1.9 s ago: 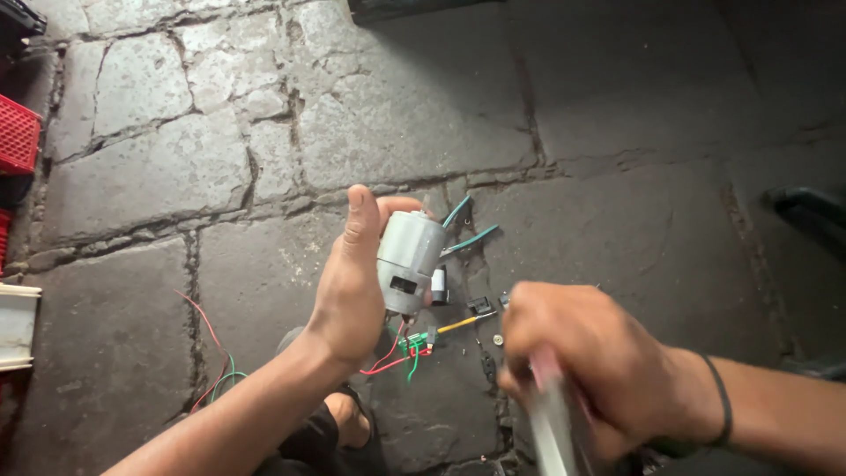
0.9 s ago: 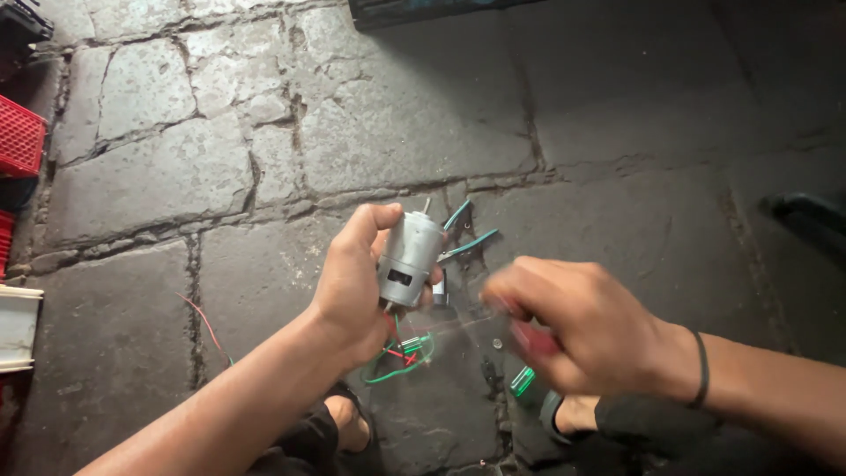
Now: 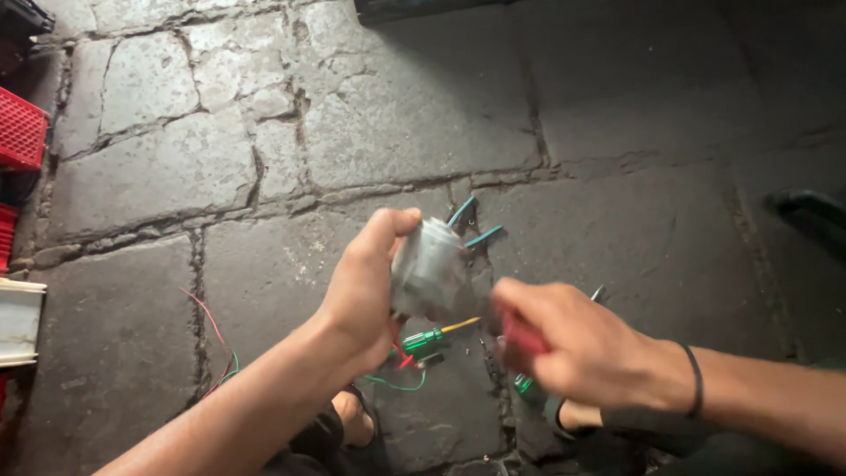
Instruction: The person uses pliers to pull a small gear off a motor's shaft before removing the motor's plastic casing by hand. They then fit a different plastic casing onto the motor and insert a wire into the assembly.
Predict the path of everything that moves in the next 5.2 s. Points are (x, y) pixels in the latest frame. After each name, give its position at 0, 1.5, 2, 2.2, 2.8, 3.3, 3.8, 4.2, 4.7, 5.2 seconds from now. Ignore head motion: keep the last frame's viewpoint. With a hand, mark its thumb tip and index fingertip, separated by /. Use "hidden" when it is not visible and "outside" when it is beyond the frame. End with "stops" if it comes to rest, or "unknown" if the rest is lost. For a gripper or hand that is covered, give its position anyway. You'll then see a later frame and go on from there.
silver DC motor with red and green wires: (427, 268) (398, 250) (389, 239) (388, 226) (396, 225) (398, 224) (401, 226) (395, 239) (399, 227) (397, 231)
red-handled pliers: (516, 331) (517, 322) (521, 324) (524, 332) (521, 331) (526, 328) (529, 317) (532, 323) stops
left hand: (404, 215)/(447, 248) (374, 208)/(418, 224) (354, 200)/(386, 225) (347, 187)/(373, 201) (358, 188)/(378, 196) (367, 188)/(380, 189) (388, 195)/(378, 196) (406, 198)/(370, 221) (397, 200)/(381, 192) (404, 204)/(373, 206)
right hand: (503, 349)/(514, 330) (515, 361)/(528, 370) (526, 366)/(539, 372) (533, 374)/(499, 369) (523, 375)/(489, 361) (535, 385)/(506, 373) (572, 374)/(541, 363) (573, 365)/(525, 345) (574, 379)/(540, 374) (585, 369)/(542, 354)

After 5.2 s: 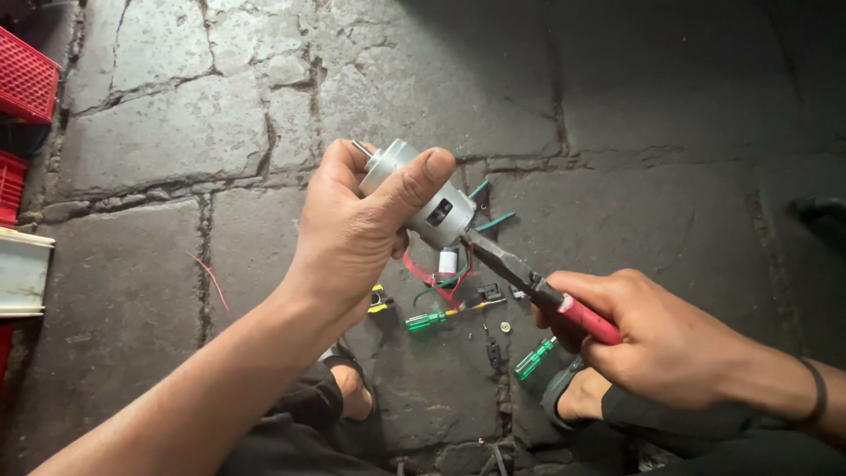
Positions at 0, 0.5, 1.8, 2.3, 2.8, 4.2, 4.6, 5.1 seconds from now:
silver DC motor with red and green wires: (420, 193) (429, 183) (421, 182) (452, 244) (457, 254) (465, 273) (476, 264) (485, 280)
red-handled pliers: (553, 300) (557, 304) (555, 296) (569, 256) (569, 257) (566, 262) (575, 251) (573, 260)
left hand: (432, 163)/(396, 167) (420, 156)/(416, 143) (411, 159)/(408, 127) (464, 190)/(466, 223) (452, 178)/(490, 235) (501, 268)/(449, 236) (442, 176)/(512, 240) (494, 265)/(519, 248)
right hand: (600, 352)/(556, 333) (592, 360)/(562, 347) (584, 355)/(540, 332) (570, 302)/(554, 292) (565, 292)/(536, 269) (557, 293)/(554, 275) (559, 281)/(559, 267) (565, 292)/(561, 274)

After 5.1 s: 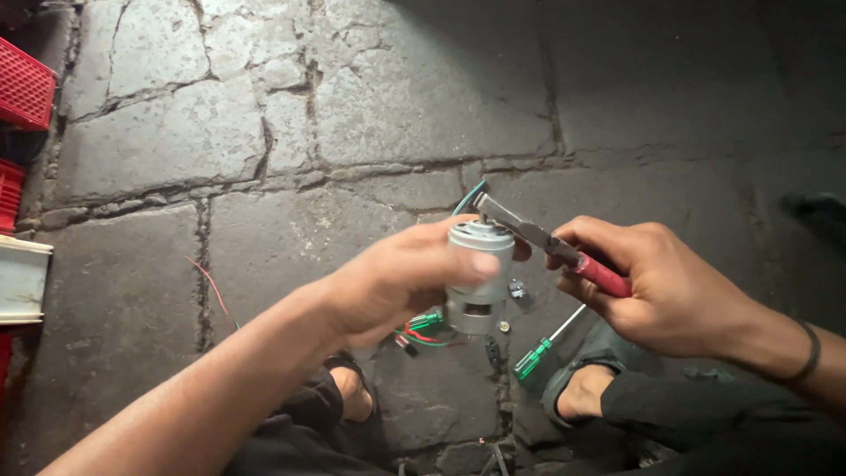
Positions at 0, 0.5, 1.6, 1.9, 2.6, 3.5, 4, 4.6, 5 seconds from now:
silver DC motor with red and green wires: (478, 278) (481, 278) (429, 260) (427, 270) (416, 263) (418, 245) (466, 231) (517, 270) (528, 258)
red-handled pliers: (567, 257) (575, 258) (561, 276) (554, 319) (558, 307) (576, 295) (564, 288) stops
left hand: (487, 262)/(513, 245) (475, 264)/(512, 245) (472, 252)/(462, 242) (444, 176)/(463, 257) (430, 178)/(447, 246) (437, 197)/(440, 214) (488, 218)/(483, 208) (515, 214)/(497, 231) (514, 201)/(497, 217)
right hand: (559, 288)/(555, 270) (559, 286)/(556, 261) (561, 310)/(585, 302) (571, 353)/(564, 331) (571, 344)/(571, 317) (568, 318)/(595, 297) (505, 181)/(456, 212) (527, 221)/(516, 251) (532, 205)/(513, 240)

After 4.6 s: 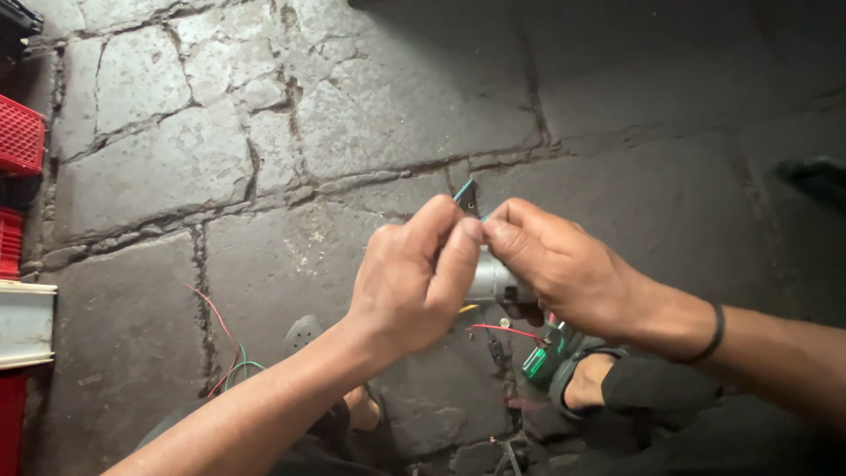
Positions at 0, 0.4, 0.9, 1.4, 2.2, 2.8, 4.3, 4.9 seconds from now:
silver DC motor with red and green wires: (486, 278) (493, 265) (485, 275) (473, 286) (466, 277) (446, 257) (448, 254) (452, 247)
left hand: (474, 223)/(461, 241) (470, 211)/(457, 229) (515, 316)/(461, 253) (460, 317)/(444, 276) (455, 329)/(460, 291) (445, 306)/(444, 259) (456, 297)/(437, 239) (444, 282)/(418, 238)
right hand: (492, 227)/(488, 256) (494, 211)/(482, 246) (494, 219)/(491, 255) (489, 241)/(480, 265) (485, 314)/(451, 240) (510, 254)/(483, 238) (504, 240)/(497, 239) (499, 226)/(497, 240)

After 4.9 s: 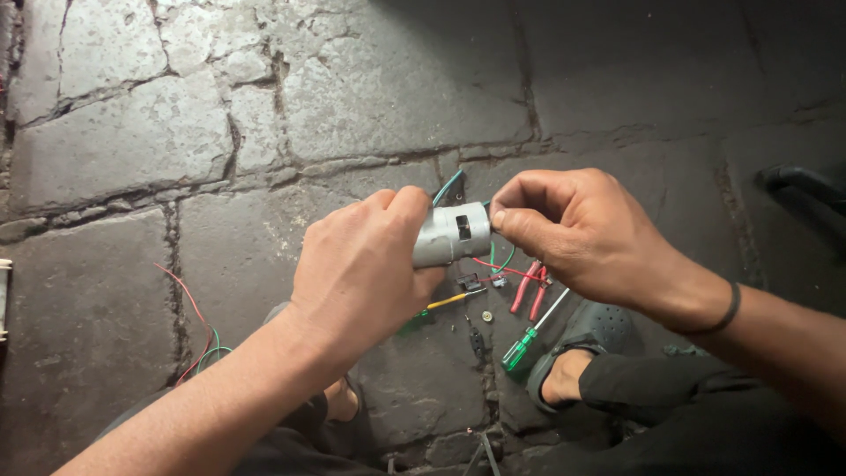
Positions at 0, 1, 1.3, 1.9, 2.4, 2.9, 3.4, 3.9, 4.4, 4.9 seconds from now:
silver DC motor with red and green wires: (447, 235) (434, 233) (438, 238) (440, 241) (445, 253) (488, 270) (481, 284) (475, 234) (469, 267) (481, 305)
left hand: (435, 271)/(411, 224) (427, 264)/(401, 226) (446, 282)/(423, 233) (442, 281)/(422, 232) (444, 289)/(427, 240) (490, 324)/(455, 242) (510, 310)/(432, 283) (518, 275)/(455, 255) (514, 298)/(475, 284) (538, 346)/(447, 305)
right hand: (497, 216)/(493, 231) (507, 203)/(490, 223) (509, 201)/(488, 217) (506, 212)/(489, 221) (472, 292)/(451, 216) (516, 327)/(469, 270) (507, 349)/(496, 341) (460, 284)/(490, 247) (470, 312)/(459, 301) (481, 363)/(481, 343)

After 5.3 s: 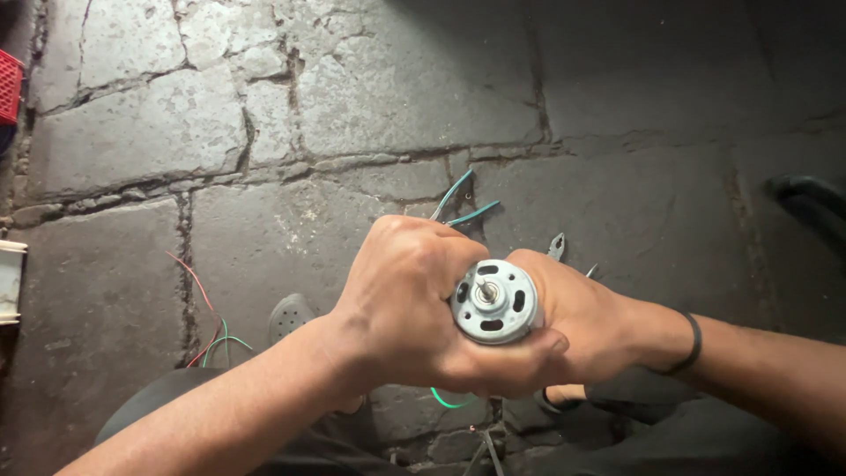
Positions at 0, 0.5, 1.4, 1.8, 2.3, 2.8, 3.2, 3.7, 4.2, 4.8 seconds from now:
silver DC motor with red and green wires: (497, 301) (507, 312) (491, 281) (488, 264) (482, 247) (493, 289) (491, 307) (499, 294) (531, 382) (525, 395)
left hand: (549, 348)/(467, 309) (563, 354)/(477, 330) (541, 345)/(559, 304) (540, 329)/(560, 235) (546, 293)/(539, 257) (531, 359)/(543, 298) (537, 399)/(544, 337) (559, 395)/(556, 280) (520, 463)/(532, 382) (607, 429)/(625, 325)
right hand: (496, 369)/(502, 356) (507, 408)/(478, 370) (503, 393)/(467, 364) (483, 348)/(462, 303) (463, 347)/(441, 282) (479, 402)/(450, 367) (482, 443)/(456, 414) (488, 375)/(456, 316) outside/(513, 450) (447, 333)/(441, 296)

